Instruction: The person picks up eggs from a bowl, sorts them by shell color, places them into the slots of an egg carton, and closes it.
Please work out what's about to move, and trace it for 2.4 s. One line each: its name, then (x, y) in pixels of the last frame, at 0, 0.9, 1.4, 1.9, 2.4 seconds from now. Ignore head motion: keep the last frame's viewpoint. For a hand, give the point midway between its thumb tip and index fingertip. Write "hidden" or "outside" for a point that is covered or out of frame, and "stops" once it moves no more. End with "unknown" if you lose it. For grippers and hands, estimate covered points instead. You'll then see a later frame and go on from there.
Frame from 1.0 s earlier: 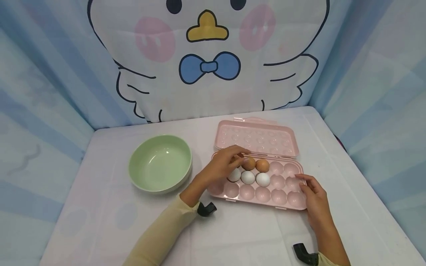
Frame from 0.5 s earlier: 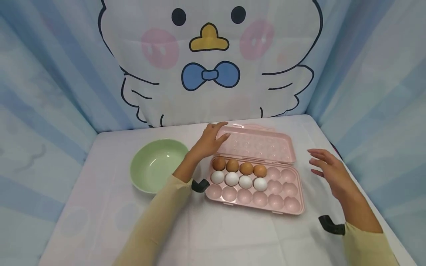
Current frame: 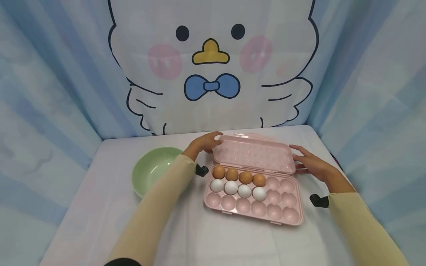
pink plastic egg carton with hinged lid: (254, 178) (255, 175) (255, 172) (254, 186) (251, 191)
left hand: (224, 138) (221, 138) (216, 139) (218, 167) (220, 183)
right hand: (291, 151) (291, 150) (299, 155) (313, 191) (295, 192)

